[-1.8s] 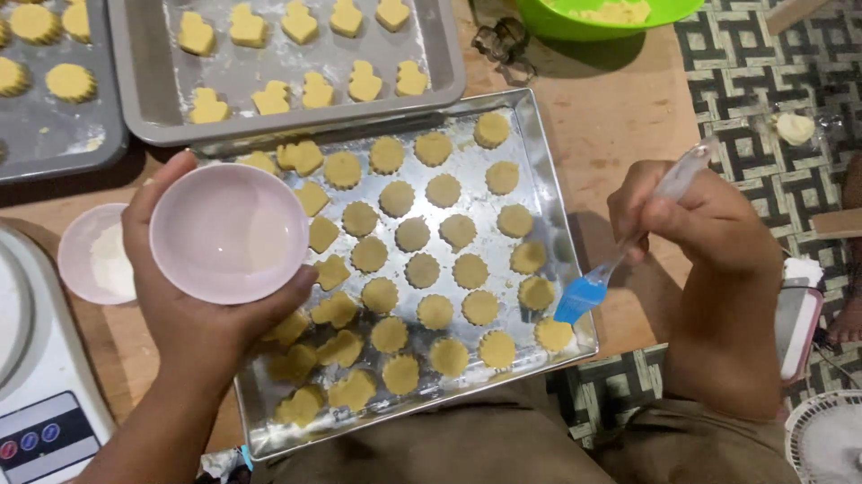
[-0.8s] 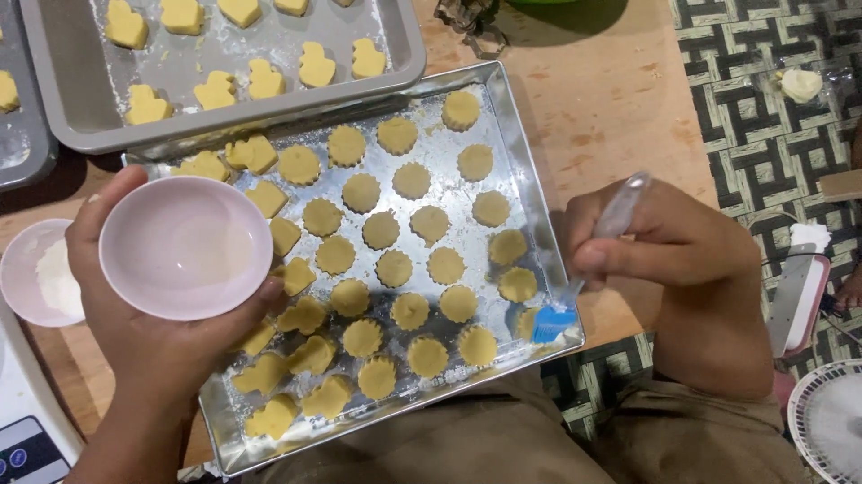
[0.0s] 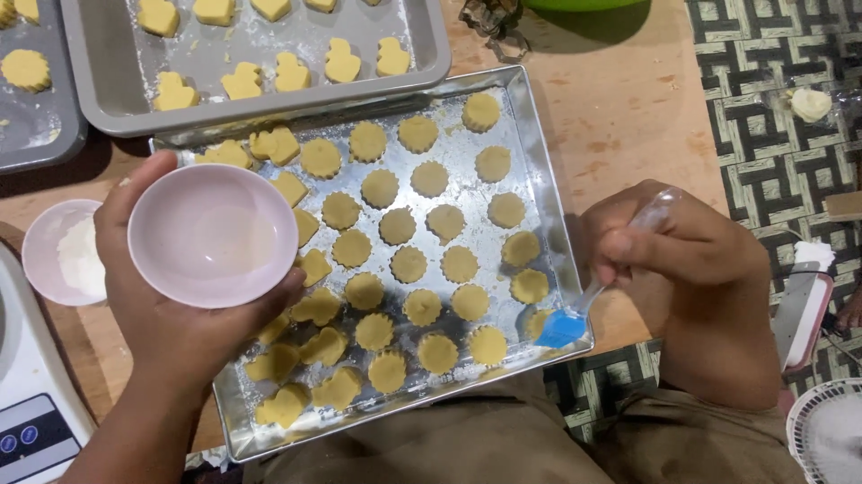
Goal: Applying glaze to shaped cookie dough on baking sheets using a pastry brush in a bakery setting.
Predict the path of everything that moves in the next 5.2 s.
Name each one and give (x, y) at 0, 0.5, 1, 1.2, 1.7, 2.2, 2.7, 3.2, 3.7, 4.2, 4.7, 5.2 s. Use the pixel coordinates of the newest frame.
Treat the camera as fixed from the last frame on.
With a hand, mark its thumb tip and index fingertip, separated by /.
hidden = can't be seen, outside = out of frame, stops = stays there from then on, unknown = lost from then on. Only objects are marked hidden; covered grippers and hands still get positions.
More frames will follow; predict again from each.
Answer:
small pink bowl of glaze: (213, 235) (228, 235) (227, 236) (228, 234) (228, 235) (228, 234) (230, 233) (232, 237) (231, 243) (231, 246) (234, 244) (237, 240)
blue pastry brush with clear handle: (610, 269) (620, 260) (599, 261) (633, 260) (600, 257) (616, 239) (620, 259) (600, 262) (614, 249) (629, 268) (612, 292) (606, 279)
left hand: (300, 279)/(158, 166) (308, 277)/(169, 165) (309, 276)/(170, 165) (310, 276)/(168, 164) (309, 275)/(170, 164) (310, 274)/(169, 164) (308, 278)/(171, 164) (306, 280)/(176, 164) (301, 292)/(186, 170) (299, 296)/(188, 171) (300, 295)/(190, 171) (305, 285)/(188, 169)
right hand: (609, 242)/(608, 283) (606, 242)/(609, 276) (592, 246)/(595, 278) (616, 238)/(627, 275) (591, 242)/(596, 278) (603, 217)/(617, 262) (610, 238)/(621, 277) (592, 239)/(604, 278) (605, 218)/(624, 262) (622, 231)/(646, 276) (598, 262)/(625, 300) (591, 251)/(620, 286)

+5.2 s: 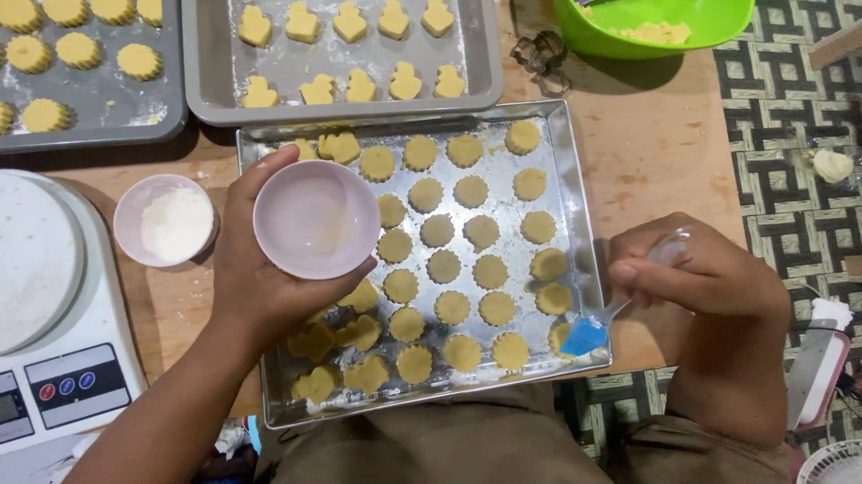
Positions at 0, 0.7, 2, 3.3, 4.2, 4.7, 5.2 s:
small pink bowl of glaze: (317, 219) (361, 245) stops
blue pastry brush with clear handle: (629, 292) (589, 240) (452, 235) (648, 226) (649, 228) (629, 248) (619, 238)
left hand: (365, 265)/(288, 155) (395, 296)/(346, 186) (390, 301)/(344, 191) stops
right hand: (617, 265)/(641, 301) (718, 166)/(670, 219) (448, 267)/(448, 239) (675, 184)/(656, 219) (646, 202)/(643, 234) (625, 223)/(630, 248) (613, 216)/(619, 241)

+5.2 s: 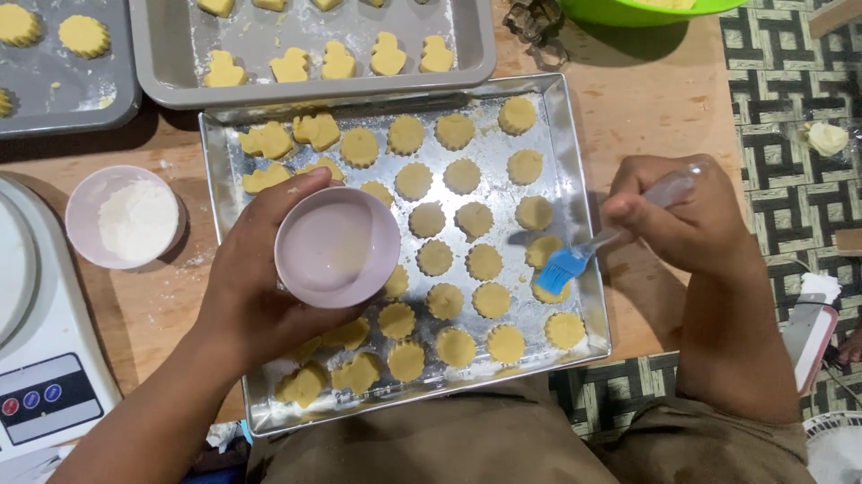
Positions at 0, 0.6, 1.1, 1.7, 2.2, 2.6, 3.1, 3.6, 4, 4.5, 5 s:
blue pastry brush with clear handle: (620, 226) (650, 220) (650, 222) (626, 218) (643, 209) (664, 208) (665, 212) (664, 209) (665, 201) (617, 225) (623, 235)
right hand: (613, 203)/(619, 228) (646, 194)/(646, 225) (645, 196)/(642, 227) (622, 188)/(628, 219) (636, 174)/(640, 210) (675, 164)/(658, 204) (673, 172)/(660, 212) (676, 160)/(659, 203) (681, 160)/(662, 198) (604, 224)/(607, 231) (612, 223)/(624, 239)

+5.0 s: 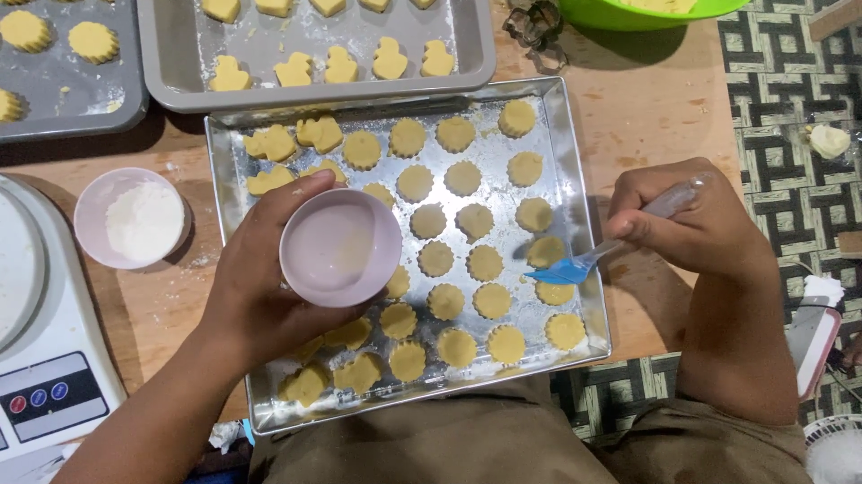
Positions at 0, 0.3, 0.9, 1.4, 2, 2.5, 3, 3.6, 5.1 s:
blue pastry brush with clear handle: (621, 237) (675, 214) (617, 220) (652, 199) (473, 255) (473, 308) (475, 308) (476, 260) (422, 268)
left hand: (369, 302)/(326, 182) (369, 303)/(327, 184) (367, 300)/(326, 182) (380, 302)/(332, 181) stops
right hand: (610, 225)/(622, 240) (703, 195)/(683, 212) (605, 220)/(619, 227) (732, 188)/(694, 181) (476, 300)/(456, 264) (503, 356)/(465, 326) (500, 371)/(462, 330) (515, 296)/(468, 271) (441, 322)/(423, 286)

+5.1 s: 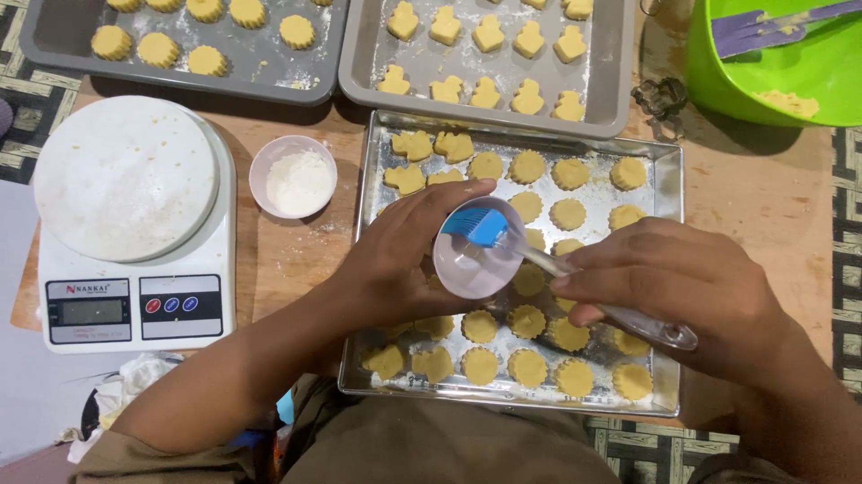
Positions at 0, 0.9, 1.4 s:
blue pastry brush with clear handle: (566, 277) (764, 240) (750, 243)
left hand: (491, 306)/(491, 189) (484, 303)/(478, 190) (473, 302)/(471, 190)
right hand: (572, 328)/(565, 292) (833, 191)/(776, 220) (784, 203)/(741, 236)

